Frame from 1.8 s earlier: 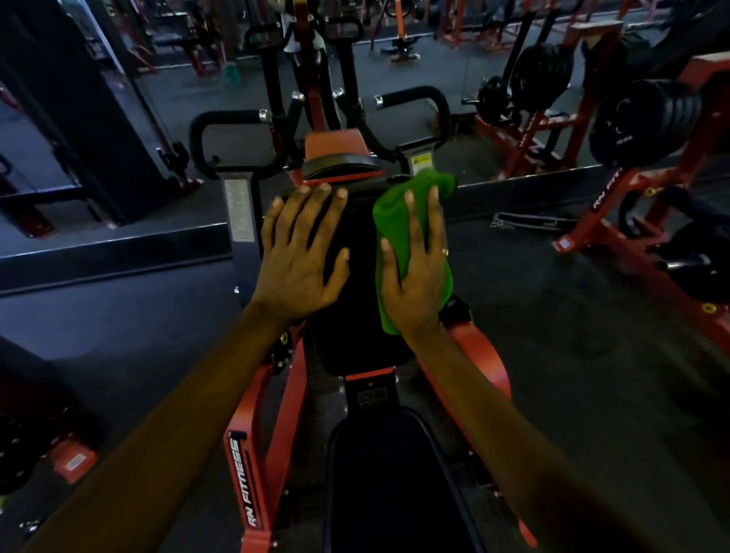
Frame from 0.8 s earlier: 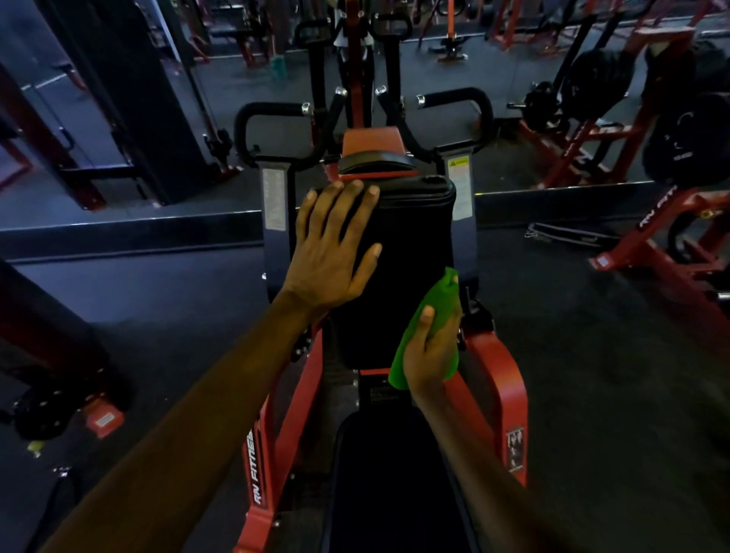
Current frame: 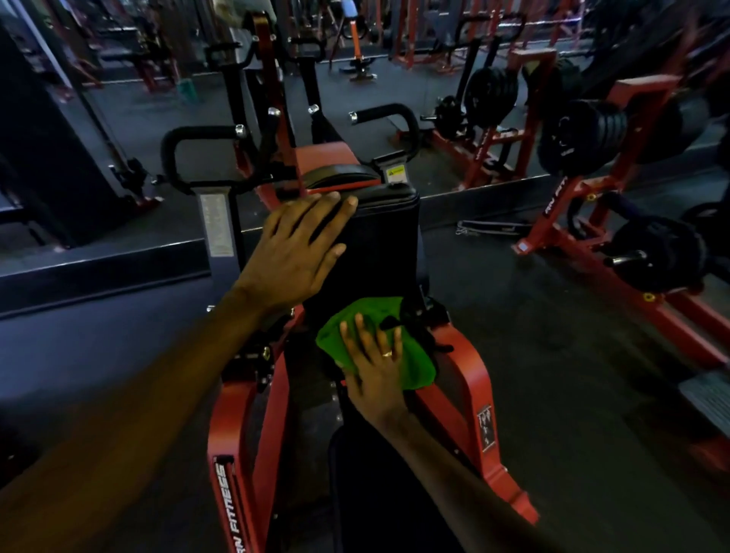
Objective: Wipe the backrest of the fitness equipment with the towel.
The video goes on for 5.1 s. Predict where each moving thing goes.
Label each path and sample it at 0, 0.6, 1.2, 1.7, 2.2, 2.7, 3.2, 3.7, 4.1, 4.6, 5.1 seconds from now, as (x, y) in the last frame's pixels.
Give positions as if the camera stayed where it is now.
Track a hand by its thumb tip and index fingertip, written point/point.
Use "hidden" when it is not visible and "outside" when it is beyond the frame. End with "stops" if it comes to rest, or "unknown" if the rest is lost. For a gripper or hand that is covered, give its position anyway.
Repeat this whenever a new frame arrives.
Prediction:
green microfiber towel: (376, 340) (406, 249) (405, 224) (350, 209) (356, 222) (360, 212) (419, 275) (404, 294) (409, 308) (362, 366) (405, 331)
left hand: (336, 235)/(340, 192) (328, 250)/(311, 190) (328, 291)/(304, 250) (353, 330)/(327, 283) (354, 327)/(326, 281) (355, 328)/(327, 284) (342, 328)/(326, 284) (340, 271)/(351, 230) (340, 270)/(350, 229) (375, 258)/(397, 229) (377, 259)/(399, 228)
right hand: (340, 359)/(346, 318) (366, 263)/(381, 218) (361, 247)/(364, 202) (314, 241)/(292, 198) (312, 256)/(289, 217) (307, 240)/(284, 199) (387, 299)/(386, 260) (370, 300)/(384, 257) (381, 321)/(401, 286) (328, 394)/(323, 349) (383, 330)/(402, 295)

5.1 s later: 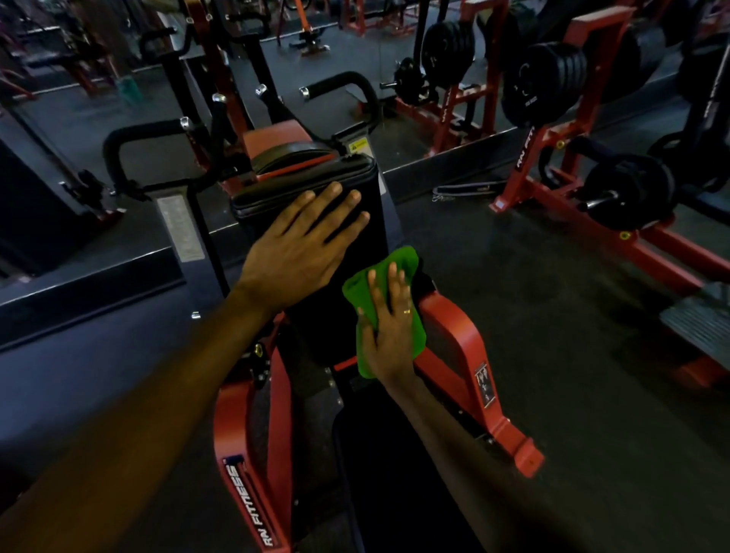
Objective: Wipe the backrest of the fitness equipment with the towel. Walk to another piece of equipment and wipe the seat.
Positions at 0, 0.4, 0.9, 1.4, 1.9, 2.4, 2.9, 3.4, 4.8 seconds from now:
green microfiber towel: (386, 308) (390, 301) (437, 312) (675, 333) outside outside outside outside outside
left hand: (343, 239)/(360, 203) (345, 238)/(358, 202) (402, 255)/(409, 232) (633, 233)/(610, 247) outside outside outside outside outside
right hand: (363, 310)/(377, 272) (374, 282)/(394, 246) (440, 284)/(440, 270) (718, 292)/(712, 283) outside outside outside outside outside

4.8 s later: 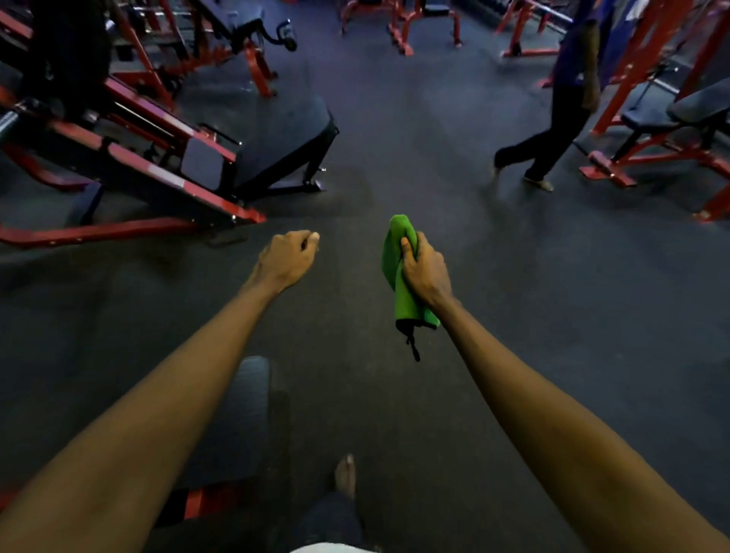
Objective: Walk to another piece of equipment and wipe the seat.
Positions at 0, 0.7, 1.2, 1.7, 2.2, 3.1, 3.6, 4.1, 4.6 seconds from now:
green microfiber towel: (407, 274) (377, 128) (368, 82) (348, 49) (336, 41) (285, 43) (287, 67) (315, 110) (307, 125)
left hand: (316, 231)/(313, 249) (326, 108)/(323, 125) (328, 71)/(327, 83) (318, 52)/(318, 64) (309, 47)/(311, 57) (274, 55)/(278, 67) (298, 82)/(303, 90) (317, 125)/(314, 132) (319, 126)/(316, 134)
right hand: (405, 235)/(406, 244) (376, 105)/(377, 113) (364, 61)/(365, 68) (344, 35)/(346, 42) (329, 26)/(330, 33) (276, 36)/(276, 42) (281, 65)/(280, 70) (320, 110)/(314, 119) (312, 128)/(303, 134)

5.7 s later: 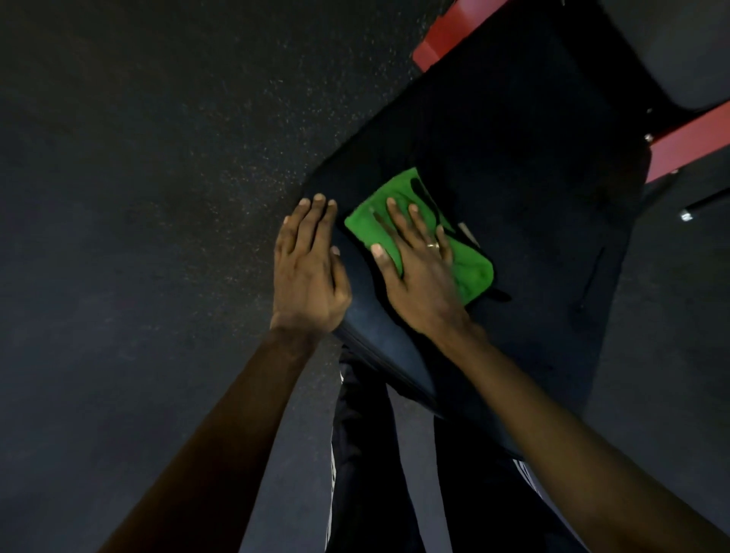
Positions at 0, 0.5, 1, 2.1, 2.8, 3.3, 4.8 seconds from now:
green microfiber towel: (420, 239) (407, 207) (413, 181) (429, 166) (428, 144) (428, 205) (443, 199)
left hand: (330, 245)/(323, 202) (331, 248)/(322, 203) (336, 248)/(326, 201) (354, 210)/(339, 169) stops
right hand: (376, 246)/(378, 207) (370, 210)/(377, 175) (383, 160)/(396, 136) (407, 128)/(414, 107) (409, 102)/(423, 85) (399, 168)/(418, 136) (413, 176)/(440, 153)

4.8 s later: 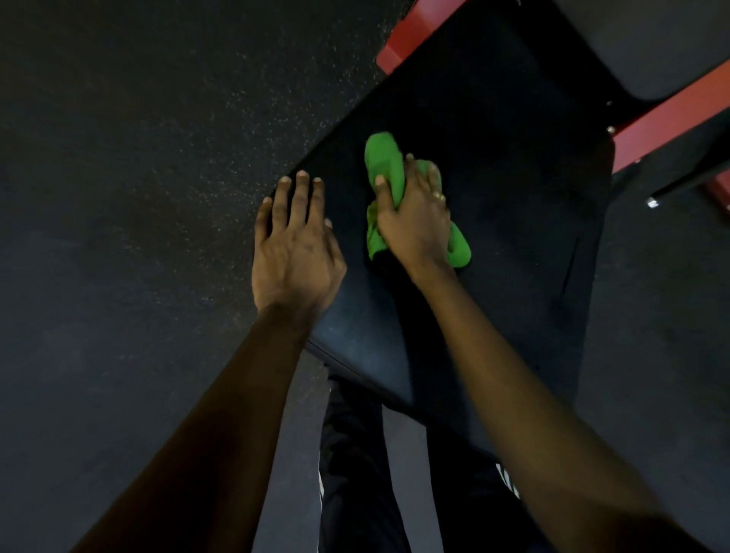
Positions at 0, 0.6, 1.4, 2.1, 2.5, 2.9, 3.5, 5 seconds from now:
green microfiber towel: (414, 205) (432, 246) (484, 361) (536, 405) (484, 353) (535, 361) (523, 375) (375, 251)
left hand: (321, 224)/(307, 181) (327, 224)/(309, 183) (354, 259)/(331, 215) (355, 258)/(331, 213) (355, 258)/(331, 213) (355, 257)/(331, 212) (353, 258)/(330, 213) (303, 245)/(273, 197)
right hand: (382, 183)/(408, 159) (402, 218)/(426, 194) (457, 335)/(474, 299) (512, 358)/(532, 339) (454, 334)/(480, 303) (501, 335)/(529, 308) (495, 339)/(522, 318) (336, 240)/(347, 194)

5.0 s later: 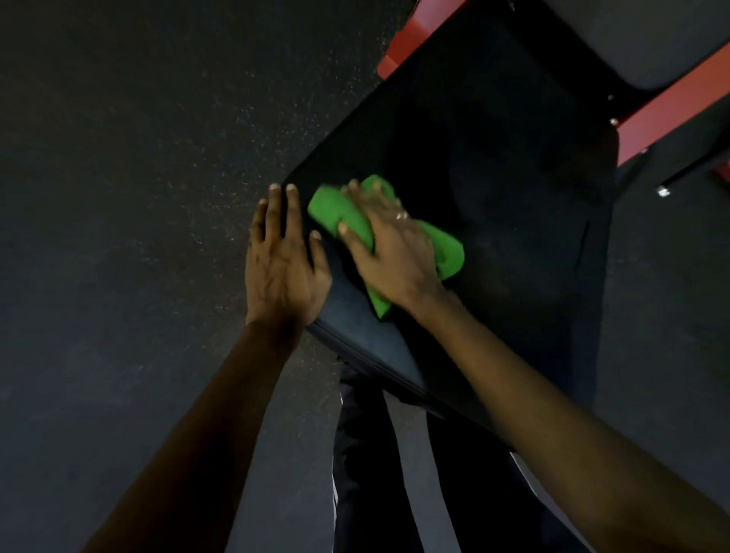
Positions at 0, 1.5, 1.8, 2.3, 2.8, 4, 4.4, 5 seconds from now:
green microfiber towel: (383, 237) (365, 152) (350, 201) (368, 233) (369, 210) (323, 162) (343, 162) (342, 164)
right hand: (345, 227)/(354, 184) (330, 140)/(349, 110) (318, 194)/(326, 156) (332, 222)/(345, 181) (330, 201)/(351, 163) (274, 152)/(302, 156) (299, 167)/(315, 146) (302, 157)/(320, 141)

